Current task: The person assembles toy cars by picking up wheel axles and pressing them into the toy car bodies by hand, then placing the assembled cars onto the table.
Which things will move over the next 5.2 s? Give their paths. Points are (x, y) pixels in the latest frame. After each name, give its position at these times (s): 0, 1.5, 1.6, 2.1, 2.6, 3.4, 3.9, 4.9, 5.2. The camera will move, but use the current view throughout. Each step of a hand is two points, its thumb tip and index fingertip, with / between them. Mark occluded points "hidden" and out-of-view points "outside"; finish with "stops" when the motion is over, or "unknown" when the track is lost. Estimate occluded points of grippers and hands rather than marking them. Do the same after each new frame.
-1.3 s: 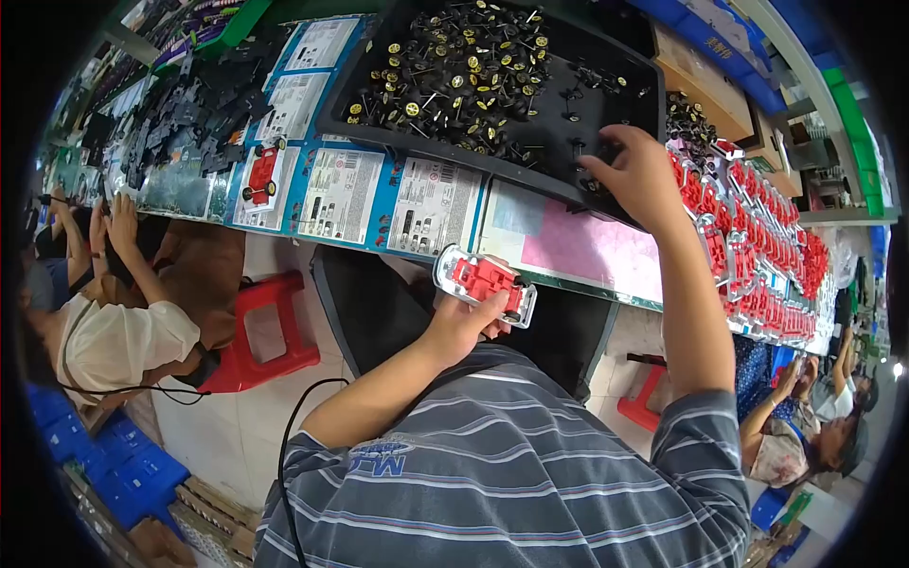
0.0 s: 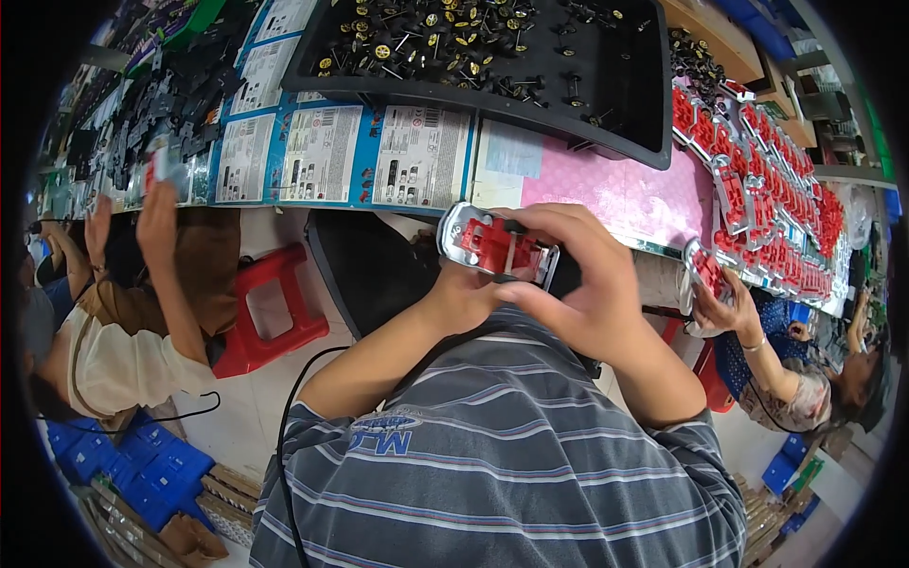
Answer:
red and silver toy car body: (497, 247) (246, 132) (244, 147) stops
red and silver toy car body: hidden (680, 230) (574, 244) (484, 247) (496, 235) (500, 235) (496, 232) (496, 244) (498, 246)
black wheel axle: hidden hidden hidden (700, 87) (720, 106) (531, 247) (533, 243) (540, 252) (542, 256)
black wheel axle: hidden (600, 122) (600, 122) (600, 122) (600, 122) (605, 116) (616, 134) (554, 259) (556, 261)
left hand: (524, 279)/(524, 241) (283, 157)/(270, 156) (476, 254)/(484, 209) (511, 260)/(513, 240) (512, 250)/(515, 223) (516, 247)/(521, 241) (515, 244)/(519, 239) (524, 266)/(528, 224) (525, 267)/(528, 224)
right hand: (507, 292)/(524, 217) (661, 251)/(685, 219) (595, 282)/(621, 222) (699, 95)/(701, 90) (714, 123)/(722, 124) (612, 117)/(624, 102) (621, 145)/(616, 128) (548, 296)/(570, 230) (549, 298)/(571, 232)

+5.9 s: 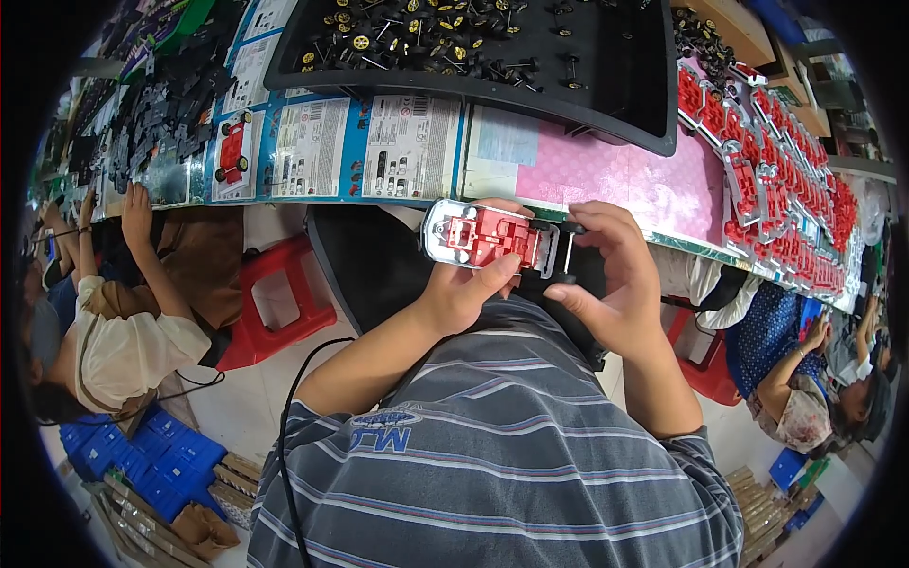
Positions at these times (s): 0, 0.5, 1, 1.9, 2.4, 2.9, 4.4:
red and silver toy car body: (489, 239) (478, 244) (474, 246) (472, 244) (475, 238) (472, 245) (466, 266)
black wheel axle: (568, 254) (532, 256) (519, 244) (547, 254) (542, 250) (537, 254) (554, 252)
left hand: (515, 260)/(520, 214) (513, 265)/(518, 220) (505, 262)/(507, 217) (507, 239)/(526, 223) (509, 238)/(521, 211) (509, 245)/(522, 221) (527, 272)/(527, 240)
right hand: (549, 292)/(579, 221) (522, 295)/(536, 242) (537, 297)/(534, 251) (535, 281)/(544, 231) (532, 280)/(536, 256) (517, 290)/(545, 228) (558, 274)/(560, 245)

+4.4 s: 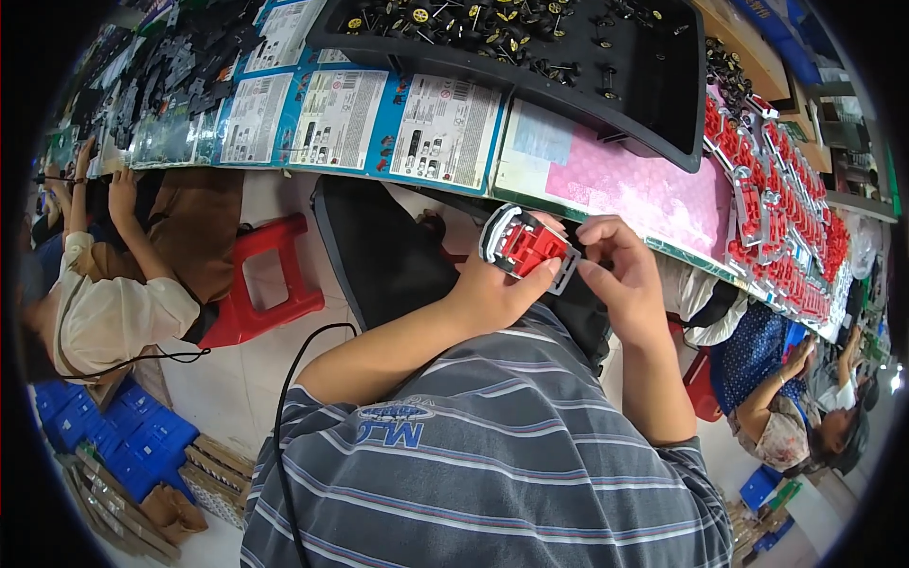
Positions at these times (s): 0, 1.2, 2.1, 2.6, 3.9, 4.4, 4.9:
red and silver toy car body: (528, 248) (522, 225) (506, 205) (308, 92) (223, 43) hidden hidden
red and silver toy car body: hidden (712, 232) (712, 232) (712, 232) (526, 213) (567, 233) (570, 226)
black wheel axle: (575, 253) (620, 210) (543, 235) hidden hidden hidden hidden
black wheel axle: hidden hidden hidden hidden hidden (730, 100) (769, 148)
left hand: (554, 268)/(556, 237) (520, 228)/(535, 213) (517, 237)/(505, 190) (304, 99)/(321, 91) (532, 238)/(524, 201) (570, 251)/(558, 224) (578, 238)/(580, 230)
right hand: (583, 273)/(588, 244) (605, 236)/(632, 186) (528, 273)/(552, 204) (600, 231)/(625, 190) (767, 172)/(775, 172) (723, 106)/(733, 105) (776, 162)/(775, 149)

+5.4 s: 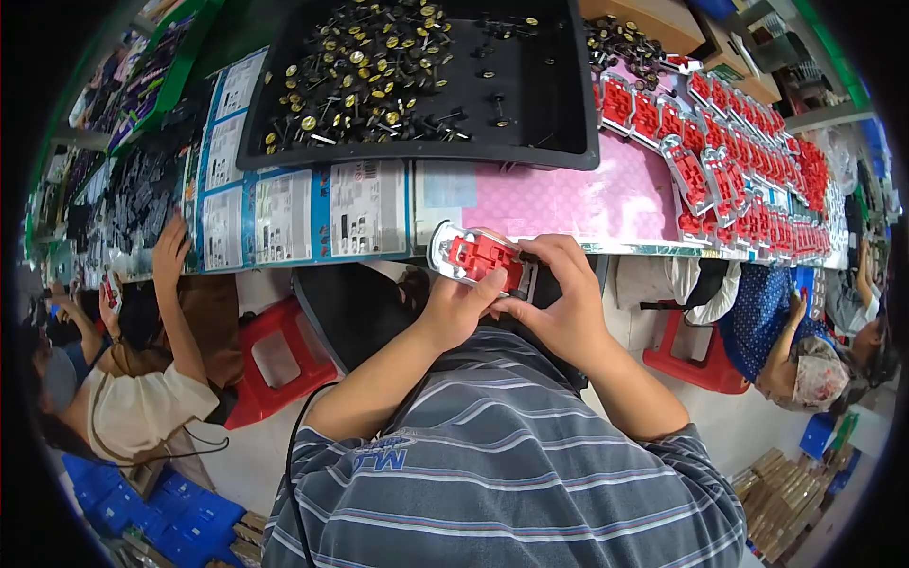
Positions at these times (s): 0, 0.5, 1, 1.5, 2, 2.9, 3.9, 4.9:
red and silver toy car body: (480, 260) (454, 269) (429, 264) (437, 262) (427, 283) (430, 283) (310, 224) (227, 213)
black wheel axle: (517, 277) (493, 276) (473, 269) (483, 270) (481, 285) (485, 288) hidden hidden
black wheel axle: hidden hidden (505, 139) (497, 272) (501, 289) (506, 279) hidden hidden
left hand: (495, 273)/(505, 247) (466, 271)/(484, 255) (460, 274)/(470, 264) (466, 279)/(473, 244) (465, 303)/(458, 251) (470, 307)/(463, 252) (292, 223)/(307, 209) (499, 266)/(488, 248)
right hand: (502, 310)/(523, 250) (531, 157)/(541, 129) (495, 174)/(512, 130) (496, 305)/(502, 247) (500, 320)/(506, 260) (500, 314)/(512, 251) (673, 208)/(692, 191) (699, 183)/(706, 173)

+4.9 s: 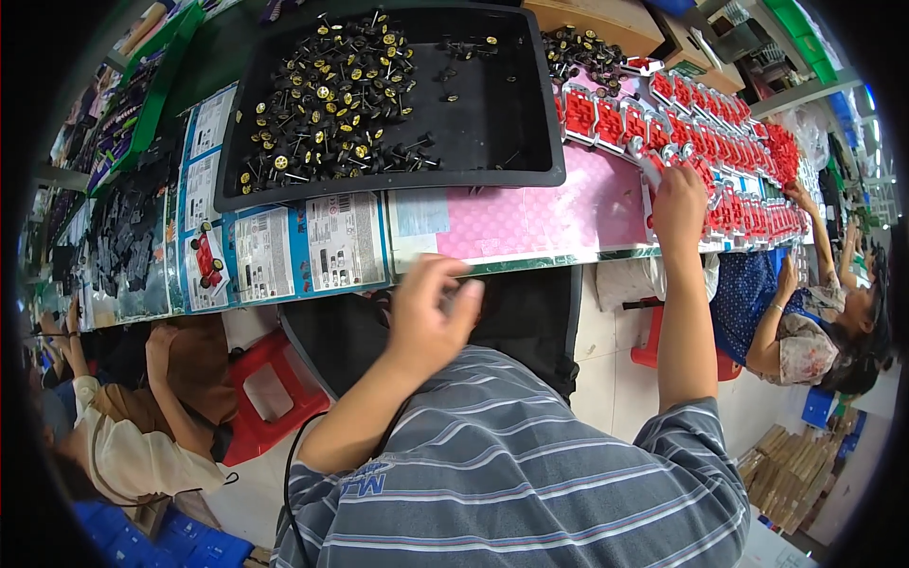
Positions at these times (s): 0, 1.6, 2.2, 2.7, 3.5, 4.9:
red and silver toy car body: (658, 173) (440, 255) (441, 272) (433, 273) (454, 266) (198, 261)
black wheel axle: hidden (604, 172) (485, 285) (473, 279) hidden hidden
black wheel axle: hidden hidden hidden (500, 157) (432, 265) hidden
left hand: (472, 288)/(460, 271) (449, 274)/(466, 241) (467, 294)/(468, 254) (445, 285)/(464, 263) (482, 303)/(483, 284) (180, 255)/(190, 253)
right hand: (662, 181)/(669, 170) (601, 180)/(611, 170) (493, 315)/(498, 283) (504, 153)/(497, 140) (442, 292)/(449, 256) (589, 226)/(599, 215)

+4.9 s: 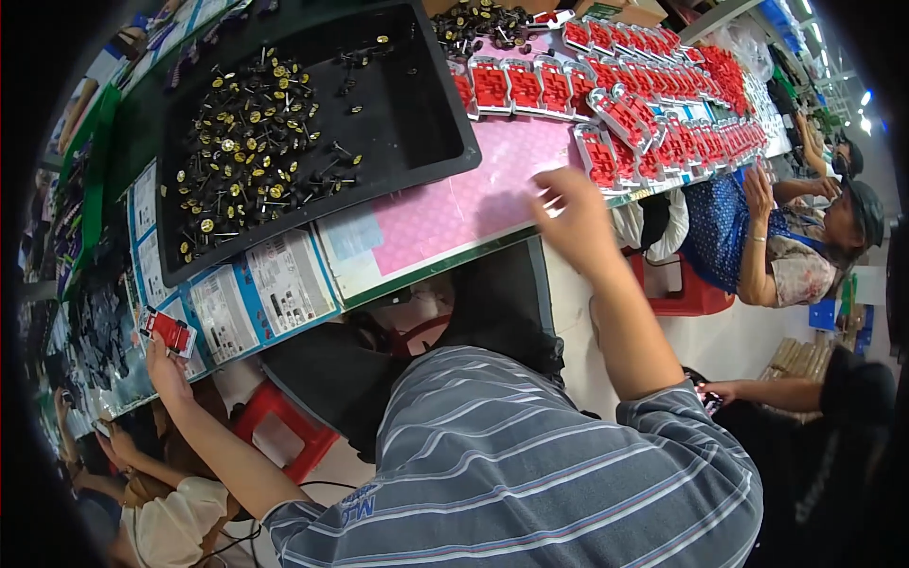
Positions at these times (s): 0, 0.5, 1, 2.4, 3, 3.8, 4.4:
red and silver toy car body: (622, 119) (617, 114) (612, 114) (351, 308) (351, 322) (358, 325) (373, 320)
black wheel axle: hidden hidden hidden (408, 295) (397, 309) (411, 292) (360, 318)
left hand: (153, 332)/(161, 327) (153, 349)/(142, 347) (361, 300)/(356, 294) (392, 300)/(380, 278) (387, 314)/(373, 288) (396, 313)/(387, 288) (433, 318)/(420, 296)
right hand: (529, 199)/(537, 185) (623, 140)/(638, 114) (623, 132)/(629, 118) (418, 323)/(408, 268) (411, 344)/(395, 282) (418, 326)/(413, 264) (389, 351)/(371, 286)

